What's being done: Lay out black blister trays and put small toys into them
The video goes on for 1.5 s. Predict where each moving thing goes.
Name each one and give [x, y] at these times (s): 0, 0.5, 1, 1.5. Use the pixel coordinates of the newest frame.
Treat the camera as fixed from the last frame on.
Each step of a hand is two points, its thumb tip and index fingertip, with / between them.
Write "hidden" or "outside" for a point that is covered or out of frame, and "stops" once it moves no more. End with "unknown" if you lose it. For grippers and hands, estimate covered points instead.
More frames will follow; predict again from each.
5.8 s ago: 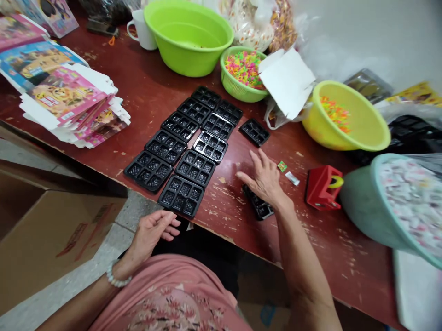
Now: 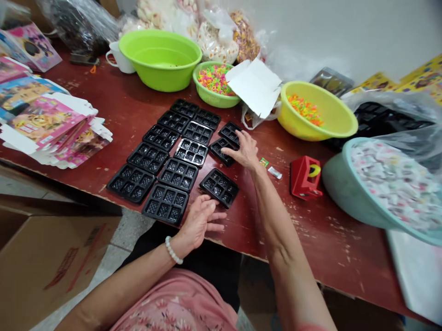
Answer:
left hand: [221, 199]/[211, 199] [223, 210]/[227, 191] [221, 207]/[221, 185] [214, 191]/[214, 172]
right hand: [219, 148]/[233, 129] [221, 132]/[229, 124] [218, 157]/[223, 143] [219, 179]/[221, 159]

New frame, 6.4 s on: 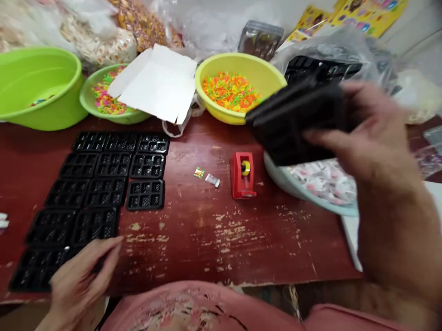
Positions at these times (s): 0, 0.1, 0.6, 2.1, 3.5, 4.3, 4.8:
stack of black trays: [297, 121] [269, 183] [274, 221] [282, 218] stops
small green packet: [199, 173] [199, 173] [199, 173] hidden [235, 191] [159, 141] [153, 135]
small white sachet: [213, 180] [213, 180] [213, 180] [233, 199] hidden hidden hidden
right hand: [303, 124]/[313, 92] [279, 183]/[279, 155] [278, 217]/[282, 200] [242, 216]/[236, 197] [245, 196]/[241, 182] [158, 141]/[156, 138] [157, 136]/[160, 130]

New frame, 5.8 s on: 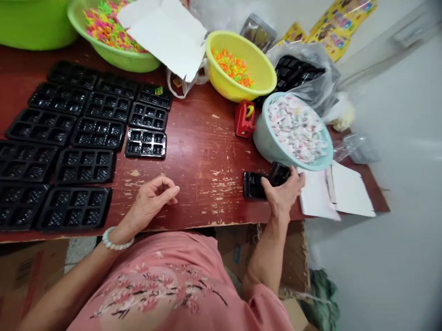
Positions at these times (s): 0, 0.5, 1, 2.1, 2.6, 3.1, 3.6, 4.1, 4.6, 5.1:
small stack of black trays: [279, 174] [183, 184] [174, 183] [160, 197] [149, 198] [182, 194] [163, 209] [153, 203] [186, 181] [177, 178]
black blister tray: hidden hidden hidden hidden hidden [148, 211] [163, 201] [155, 195] [140, 209] [141, 211]
left hand: [180, 186]/[175, 192] [179, 186]/[173, 189] [171, 186]/[164, 186] [158, 206]/[150, 207] [146, 213]/[142, 214] [128, 240]/[130, 234] [158, 224]/[150, 223] [149, 220]/[140, 221] [122, 235]/[122, 235] [133, 230]/[130, 238]
right hand: [259, 177]/[287, 165] [174, 200]/[179, 154] [162, 200]/[171, 152] [144, 223]/[151, 165] [139, 231]/[143, 168] [165, 221]/[171, 168] [156, 243]/[154, 182] [142, 235]/[149, 178] [171, 198]/[180, 158] [165, 199]/[172, 161]

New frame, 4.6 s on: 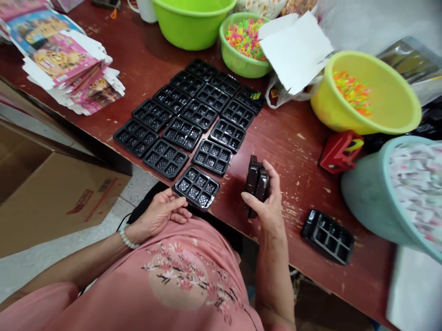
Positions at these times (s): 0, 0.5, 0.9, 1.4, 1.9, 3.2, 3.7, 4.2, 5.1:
small stack of black trays: [257, 185] [247, 178] [257, 162] [270, 152] [287, 132] [295, 130] [295, 130] [295, 130] [290, 125]
flat white cardboard: [296, 51] [296, 51] [296, 51] [296, 51] [296, 51] [274, 9] [275, 30] [284, 28] [284, 24]
clear plastic bag of small packets: [283, 95] [283, 95] [283, 95] [283, 95] [283, 95] [311, 63] [320, 61] [317, 62] [312, 63]
left hand: [190, 198]/[183, 198] [197, 199]/[188, 204] [258, 171]/[245, 175] [275, 149]/[257, 152] [284, 103]/[272, 100] [253, 14]/[251, 16] [249, 36]/[246, 33] [258, 41]/[249, 22] [288, 112]/[278, 110]
right hand: [241, 192]/[262, 161] [231, 190]/[252, 161] [240, 178]/[259, 142] [269, 160]/[268, 126] [274, 140]/[295, 111] [310, 73]/[303, 82] [376, 34]/[382, 29] unknown

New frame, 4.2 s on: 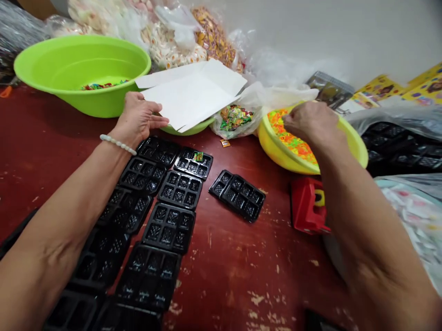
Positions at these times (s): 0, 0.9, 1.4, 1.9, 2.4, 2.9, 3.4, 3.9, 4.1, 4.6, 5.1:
small stack of black trays: [241, 197] [234, 191] [262, 205] [238, 255] [230, 262] [228, 261] [222, 250] [230, 242] [269, 214] [235, 259] [226, 262]
black blister tray: hidden hidden hidden hidden hidden hidden hidden [217, 268] [216, 238] [207, 240] [207, 240]
flat white cardboard: [191, 93] [182, 97] stops
clear plastic bag of small packets: [243, 111] [232, 122] stops
left hand: [166, 109]/[150, 92] [220, 192]/[207, 192] [225, 192]/[219, 193] [250, 291]/[225, 273] [247, 328]/[220, 276] outside/[219, 275] [236, 317]/[215, 260] [221, 267]/[210, 263] [214, 230]/[204, 232] [242, 308]/[224, 274] [229, 323]/[213, 296]

